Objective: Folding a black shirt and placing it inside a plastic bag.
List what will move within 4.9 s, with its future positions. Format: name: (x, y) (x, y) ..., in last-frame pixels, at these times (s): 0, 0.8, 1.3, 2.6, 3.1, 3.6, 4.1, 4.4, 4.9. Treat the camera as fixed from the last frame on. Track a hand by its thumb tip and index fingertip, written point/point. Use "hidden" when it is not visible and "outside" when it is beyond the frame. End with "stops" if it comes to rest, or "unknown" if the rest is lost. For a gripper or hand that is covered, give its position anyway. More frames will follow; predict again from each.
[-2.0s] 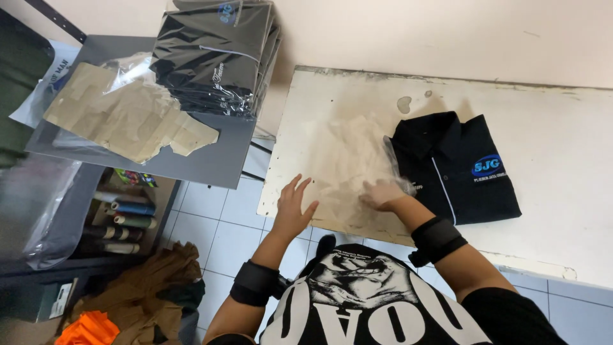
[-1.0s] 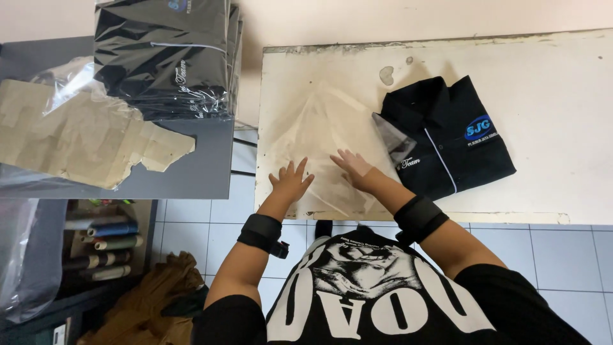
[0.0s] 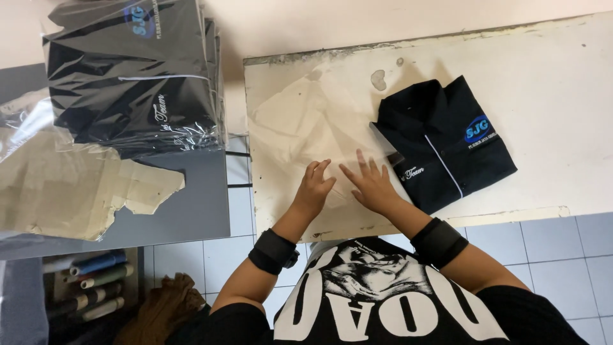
black collared shirt with blue logo: (443, 144) (478, 155) (496, 167) (478, 189) (487, 184) (489, 177) (488, 164) (486, 154) (481, 161)
clear plastic bag: (311, 139) (317, 138) (332, 144) stops
left hand: (324, 184)/(332, 178) (314, 193)/(324, 181) (388, 203)/(419, 190) (362, 191)/(418, 192) (371, 233)/(417, 203) (424, 225)/(426, 192) (428, 154)/(421, 155) (433, 127)/(417, 125) (440, 186)/(443, 149)
right hand: (354, 194)/(340, 167) (450, 231)/(445, 198) (469, 228)/(444, 210) (489, 218)/(476, 201) (487, 193)/(489, 184) (493, 181)/(493, 179) (501, 174)/(499, 179) (500, 168)/(502, 177) (478, 178)/(468, 152)

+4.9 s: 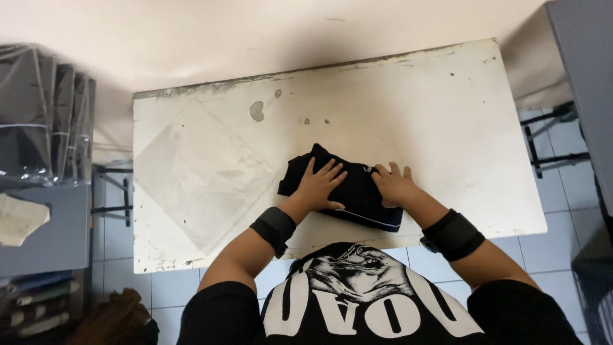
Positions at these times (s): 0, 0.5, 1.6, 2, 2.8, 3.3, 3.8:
black collared shirt with blue logo: (347, 190) (351, 212) (347, 245) (346, 253) (330, 238) (326, 211) (337, 177)
clear plastic bag: (204, 174) (204, 174) (201, 175) (210, 175) (213, 188) (220, 186) (312, 180)
left hand: (343, 207)/(346, 170) (313, 209)/(310, 188) (240, 209)/(240, 207) (237, 204)/(244, 199) (246, 197)/(254, 180) (300, 211)/(309, 199) (289, 250)/(290, 225)
right hand: (383, 197)/(375, 171) (346, 201)/(344, 183) (347, 255)/(343, 240) (347, 260)/(342, 244) (325, 235)/(323, 214) (319, 203)/(323, 184) (340, 179)/(338, 166)

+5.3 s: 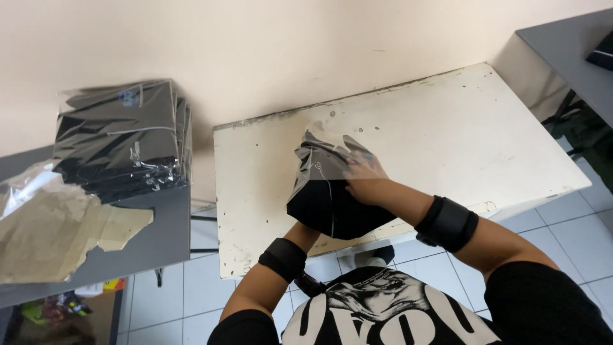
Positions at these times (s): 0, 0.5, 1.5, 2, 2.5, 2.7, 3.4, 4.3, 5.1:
black collared shirt with blue logo: (335, 190) (333, 192) (342, 198) (336, 176) (336, 183) (334, 185) (346, 204) (333, 210) (309, 205)
clear plastic bag: (333, 161) (328, 174) (338, 186) (334, 169) (334, 176) (333, 179) (342, 201) (328, 206) (302, 200)
left hand: (307, 176)/(326, 173) (298, 200)/(295, 201) (286, 200)/(290, 193) (277, 185)/(281, 180) (320, 245)/(311, 221) (317, 232)/(318, 216) (364, 254)/(363, 249) (278, 209)/(283, 211) unknown
right hand: (345, 188)/(341, 174) (336, 194)/(331, 174) (380, 170)/(380, 158) (380, 136)/(376, 133) (388, 202)/(386, 191) (382, 214)/(390, 212) (331, 216)/(325, 195) (325, 225)/(317, 202) (313, 230)/(301, 220)

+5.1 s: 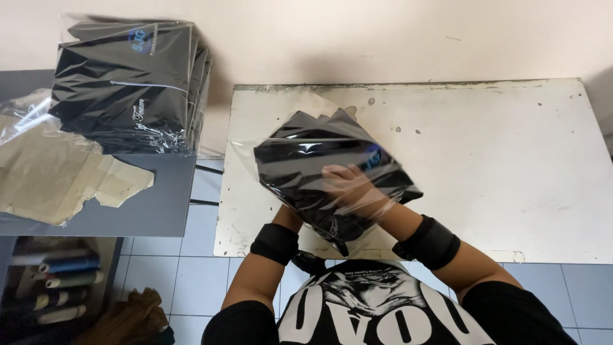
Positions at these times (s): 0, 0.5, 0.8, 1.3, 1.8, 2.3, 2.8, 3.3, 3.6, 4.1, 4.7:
black collared shirt with blue logo: (332, 175) (326, 179) (319, 184) (326, 181) (329, 175) (323, 168) (359, 183) (390, 176) (382, 183) (373, 208) (363, 211)
clear plastic bag: (326, 168) (322, 172) (315, 179) (320, 178) (324, 172) (316, 166) (356, 181) (383, 171) (380, 181) (369, 205) (363, 208)
right hand: (330, 201)/(320, 188) (295, 233)/(277, 211) (327, 210)/(309, 187) (356, 174)/(352, 149) (394, 190)/(367, 182) (398, 145)/(392, 138) (463, 94)/(437, 116) (481, 78)/(466, 101) (465, 110)/(454, 126) (438, 166)/(435, 170) (419, 174)/(420, 177)

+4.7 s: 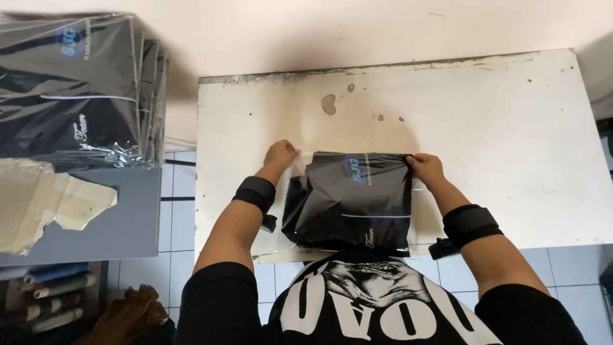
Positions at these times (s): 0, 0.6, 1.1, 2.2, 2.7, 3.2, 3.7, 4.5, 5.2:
black collared shirt with blue logo: (351, 199) (361, 183) (339, 167) (341, 159) (339, 160) (340, 161) (338, 168) (340, 177) (339, 182)
clear plastic bag: (350, 197) (361, 181) (337, 165) (340, 159) (339, 160) (340, 160) (338, 170) (338, 170) (335, 177)
left hand: (301, 151)/(291, 152) (317, 220)/(328, 205) (313, 200)/(311, 180) (345, 223)/(338, 210) (290, 250)/(278, 196) (293, 241)/(279, 195) (293, 239)/(279, 195) (272, 161)/(274, 165) (275, 138)/(265, 139)
right hand: (407, 158)/(408, 160) (411, 220)/(415, 214) (390, 218)/(378, 209) (337, 154)/(339, 134) (338, 153)/(342, 132) (341, 155)/(347, 134) (354, 218)/(344, 191) (358, 211)/(334, 204) (375, 216)/(348, 209)

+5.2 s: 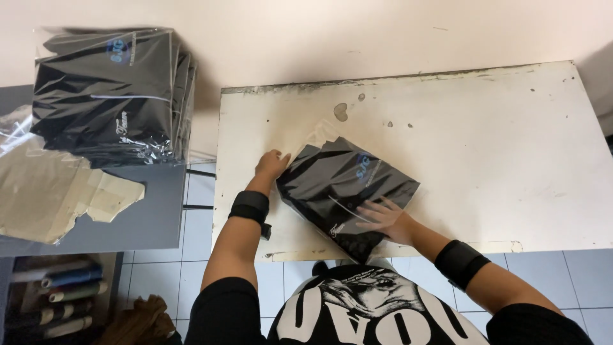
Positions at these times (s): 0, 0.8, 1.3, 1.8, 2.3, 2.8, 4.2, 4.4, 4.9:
black collared shirt with blue logo: (347, 195) (377, 192) (467, 199) stops
clear plastic bag: (343, 190) (322, 180) (303, 175) (308, 191) (294, 205) (322, 152) (337, 195) (319, 185) (315, 157)
left hand: (286, 152)/(276, 153) (268, 150)/(264, 156) (262, 158)/(242, 147) (318, 243)/(319, 214) (294, 273)/(291, 245) (299, 235)/(297, 210) (300, 175)/(296, 175) (288, 182)/(265, 175) (320, 229)/(319, 208)
right hand: (382, 230)/(355, 222) (420, 231)/(394, 227) (480, 266)/(461, 233) (416, 227)/(419, 209) (349, 181)/(356, 177) (336, 84)/(337, 82) (364, 235)/(350, 248) (379, 213)/(368, 209) (402, 224)/(414, 195)

